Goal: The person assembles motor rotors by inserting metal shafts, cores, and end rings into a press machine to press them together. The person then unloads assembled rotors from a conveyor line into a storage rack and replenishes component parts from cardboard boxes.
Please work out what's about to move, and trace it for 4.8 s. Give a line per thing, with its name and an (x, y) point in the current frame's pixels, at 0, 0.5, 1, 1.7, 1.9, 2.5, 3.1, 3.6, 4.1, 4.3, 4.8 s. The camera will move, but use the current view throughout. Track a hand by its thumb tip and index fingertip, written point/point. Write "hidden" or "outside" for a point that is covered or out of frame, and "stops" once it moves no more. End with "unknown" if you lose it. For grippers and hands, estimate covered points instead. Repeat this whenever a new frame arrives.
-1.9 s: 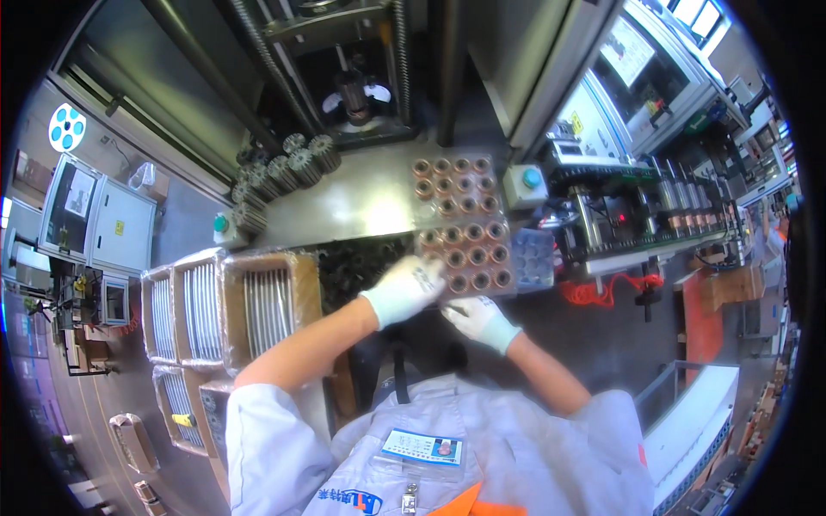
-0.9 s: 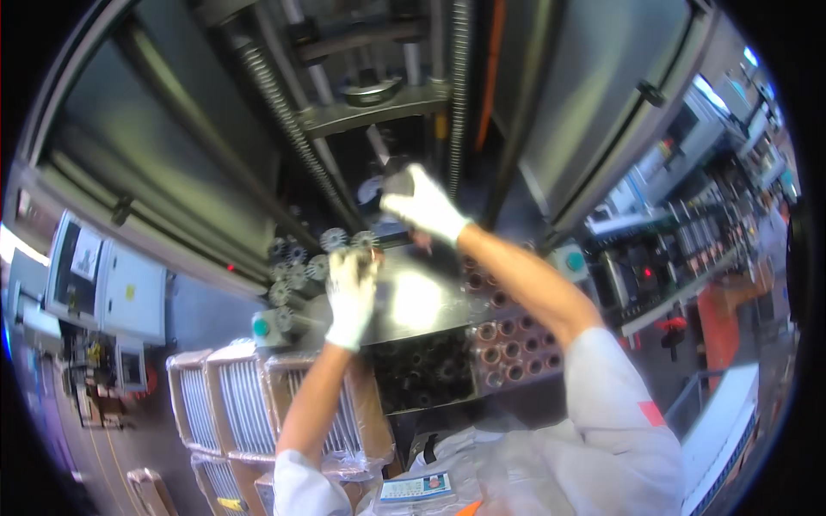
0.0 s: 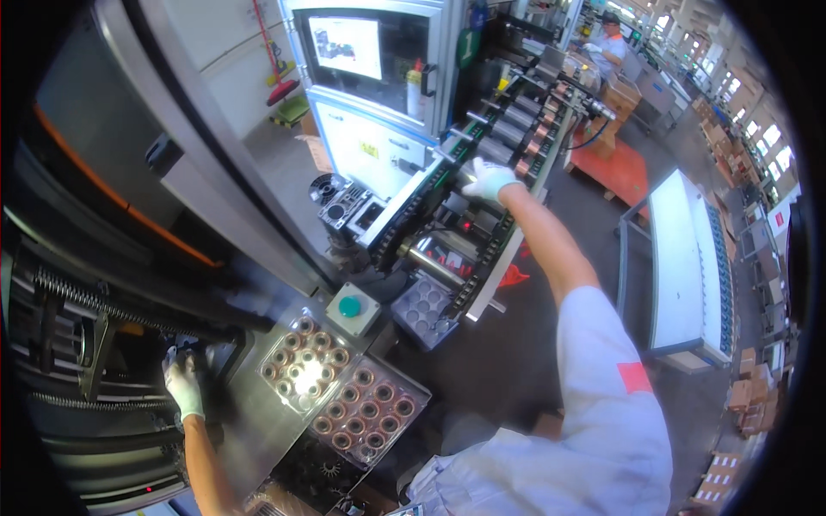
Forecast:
black plastic end ring: hidden hidden hidden hidden (278, 454) (150, 362) (171, 352) hidden hidden hidden hidden
slotted steel rotor core: (211, 494) (211, 494) (211, 494) (211, 494) (212, 492) (213, 499) (153, 426) (145, 346) (168, 353) stops
black plastic end ring: hidden hidden hidden hidden hidden hidden hidden hidden hidden (295, 434) (273, 444)
left hand: (185, 360)/(180, 357) (204, 367)/(189, 355) (207, 366)/(194, 352) (227, 504)/(206, 495) (229, 497)/(208, 489) (234, 503)/(217, 505) (168, 419)/(153, 423) (149, 347)/(136, 339) (179, 400)/(154, 383) outside outside
right hand: (466, 191)/(478, 167) (467, 188)/(479, 163) (374, 298)/(360, 275) (303, 459)/(301, 454) (290, 460)/(289, 454) (155, 349)/(144, 340) (201, 366)/(191, 352) (327, 460)/(321, 450) (326, 451)/(319, 446) (301, 444)/(298, 437) (276, 441)/(264, 433)

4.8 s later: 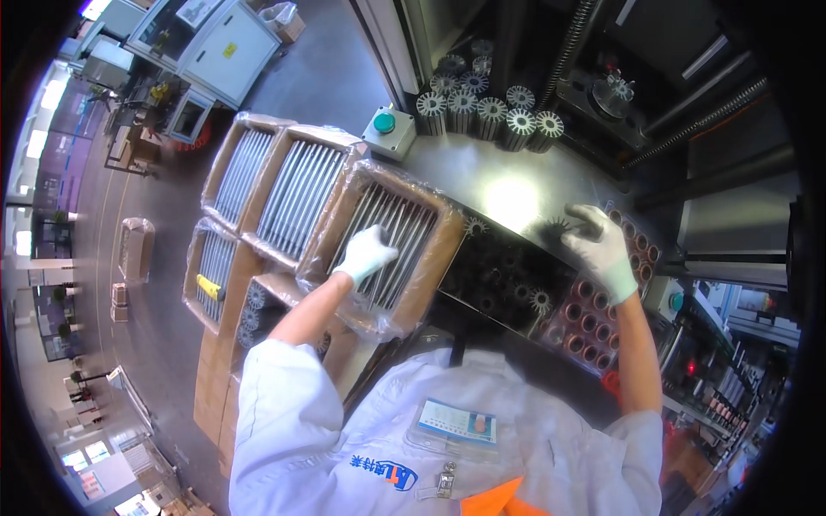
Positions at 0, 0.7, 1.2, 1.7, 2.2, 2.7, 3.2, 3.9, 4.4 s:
black plastic end ring: (558, 232) (623, 81) (611, 79) (611, 79) (611, 79) (611, 79) hidden hidden hidden
steel shaft: hidden (406, 176) (489, 125) (645, 27) outside (697, 43) (697, 43) hidden hidden
copper commutator ring: hidden hidden hidden hidden hidden hidden (582, 318) (351, 400) (289, 420)
left hand: (392, 250)/(382, 238) (410, 214)/(410, 207) (502, 162)/(503, 158) (651, 67)/(647, 69) (683, 12)/(668, 21) (567, 322)/(582, 307) (561, 340)/(568, 336) (354, 410)/(355, 395) (290, 426)/(288, 417)
right hand: (566, 238)/(566, 219) (638, 91)/(636, 75) (636, 87)/(632, 64) (660, 192)/(660, 171) (651, 368)/(654, 355) (667, 319)/(671, 298) (635, 346)/(639, 330) (354, 373)/(330, 373) (314, 396)/(297, 383)

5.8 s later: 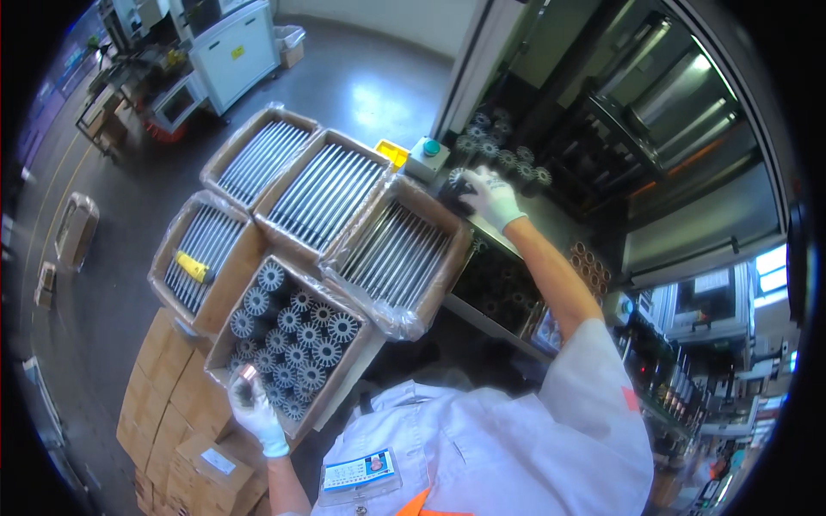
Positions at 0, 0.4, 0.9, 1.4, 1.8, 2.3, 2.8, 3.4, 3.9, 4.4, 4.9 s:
copper commutator ring: (248, 373) (251, 365) (257, 364) (260, 365) (252, 347) (435, 313) (495, 251) (557, 192) (565, 188) (571, 184) (576, 180)
pair of slotted steel rotor cores: (458, 190) hidden hidden hidden (471, 167) (471, 167) (471, 167) hidden hidden hidden hidden
slotted steel rotor core: hidden (335, 343) (326, 359) (317, 350) (360, 269) (486, 194) (486, 180) stops
assembled rotor with shaft: hidden hidden hidden hidden hidden (579, 172) (579, 172) (588, 182) (663, 369) hidden hidden
left hand: (253, 377)/(246, 370) (263, 369)/(253, 368) (270, 368)/(261, 364) (269, 369)/(259, 367) (263, 353)/(257, 345) (428, 324)/(423, 312) (483, 262)/(482, 255) (544, 195)/(541, 190) (559, 173)/(560, 169) (556, 186)/(563, 174) (491, 152)/(494, 138)
right hand: (465, 199)/(465, 181) (418, 221)/(401, 194) (340, 360)/(304, 364) (330, 353)/(314, 357) (388, 292)/(375, 265) (497, 207)/(499, 193) (575, 179)/(600, 176) (579, 181)/(578, 179) (654, 368)/(662, 375) (655, 374)/(669, 374) (519, 290)/(521, 279)

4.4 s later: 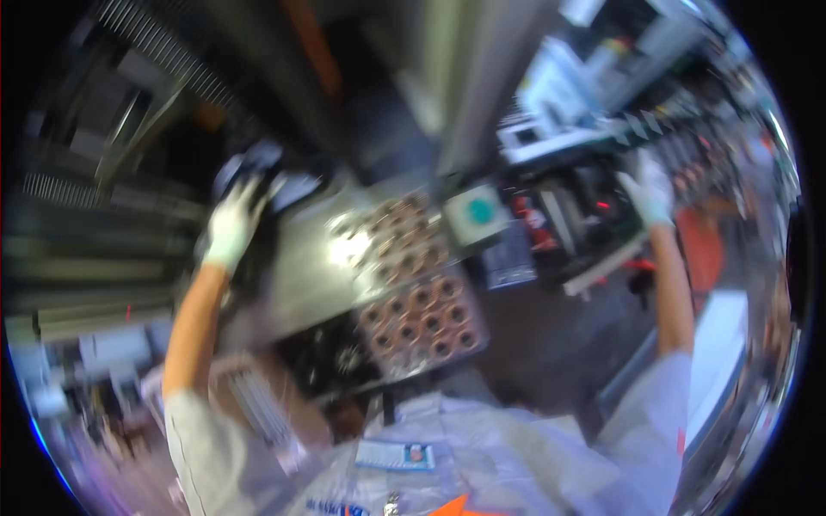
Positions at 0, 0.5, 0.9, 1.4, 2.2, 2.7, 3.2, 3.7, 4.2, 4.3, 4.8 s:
copper commutator ring: (251, 201) (260, 174) (260, 174) hidden hidden hidden hidden hidden hidden hidden hidden
slotted steel rotor core: (228, 291) (228, 291) (228, 291) (223, 288) (227, 314) (197, 246) (191, 143) (213, 138) (222, 171) stops
black plastic end ring: hidden hidden hidden (322, 309) (214, 156) (231, 167) hidden hidden hidden hidden hidden
left hand: (265, 197)/(257, 176) (188, 309)/(177, 293) (210, 339)/(198, 319) (238, 303)/(230, 287) (231, 340)/(210, 334) (203, 264)/(182, 261) (198, 160)/(182, 147) (215, 148)/(210, 124) (205, 269)/(193, 243) (224, 355)/(221, 344) (275, 363)/(266, 355)
right hand: (621, 179)/(640, 157) (339, 348)/(332, 333) (342, 341)/(338, 336) (314, 321)/(315, 321) (225, 141)/(219, 125) (233, 140)/(229, 118) (326, 346)/(318, 333) (323, 342)/(321, 339) (335, 337)/(335, 332) (332, 340)/(330, 333) (333, 337)/(330, 325)

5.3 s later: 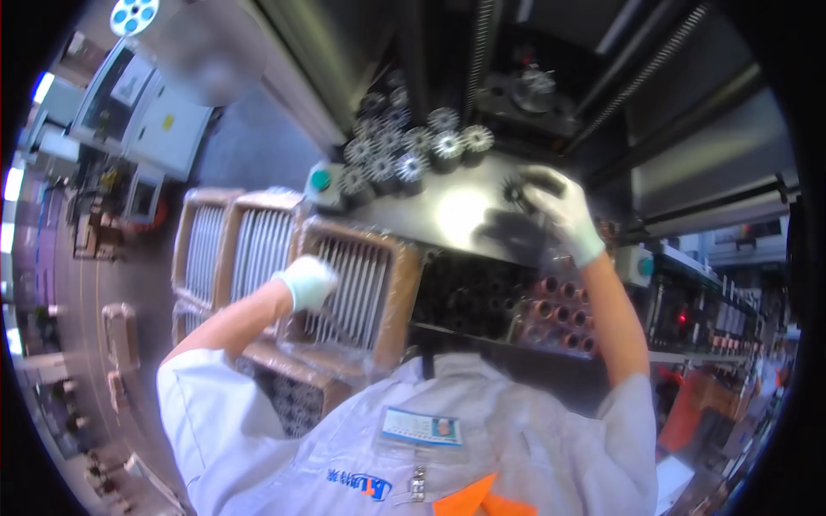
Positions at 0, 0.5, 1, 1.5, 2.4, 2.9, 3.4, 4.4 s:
black plastic end ring: (520, 193) (528, 75) (539, 81) hidden hidden (533, 77) stops
steel shaft: hidden (314, 317) (491, 103) outside (561, 66) (563, 194) outside outside
left hand: (320, 303)/(322, 292) (290, 330)/(285, 322) (500, 142)/(498, 146) (565, 3)/(565, 7) (586, 77)/(592, 101) (521, 190)/(534, 148) (568, 24)/(566, 47) (520, 295)/(521, 279)
right hand: (530, 190)/(523, 171) (543, 76)/(537, 61) (561, 95)/(544, 72) (623, 307)/(623, 290) (621, 249)/(638, 206) (608, 231)/(588, 216) (613, 301)/(607, 287) (640, 285)/(639, 266)

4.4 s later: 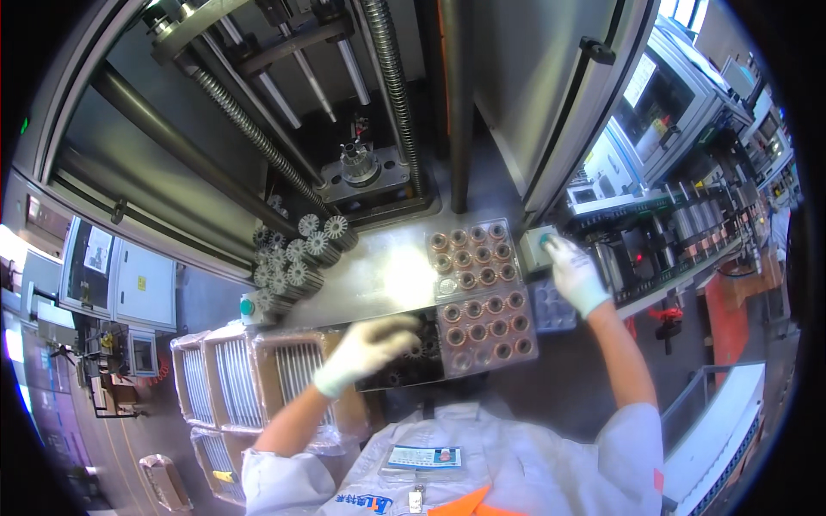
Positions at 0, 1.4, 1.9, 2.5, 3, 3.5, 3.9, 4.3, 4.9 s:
handful of black plastic end rings: hidden hidden hidden hidden hidden (524, 503) (521, 501) (518, 507) outside
left hand: (408, 337)/(413, 323) (540, 513)/(520, 495) (545, 511)/(524, 498) (540, 494)/(522, 491) (537, 490)/(521, 494) (535, 491)/(530, 498) (533, 490)/(526, 496) (532, 496)/(525, 500) outside
right hand: (559, 261)/(549, 245) outside outside (550, 512)/(546, 515) (547, 508)/(539, 511) (538, 503)/(533, 503) (535, 502)/(530, 502) (526, 509)/(525, 510) outside

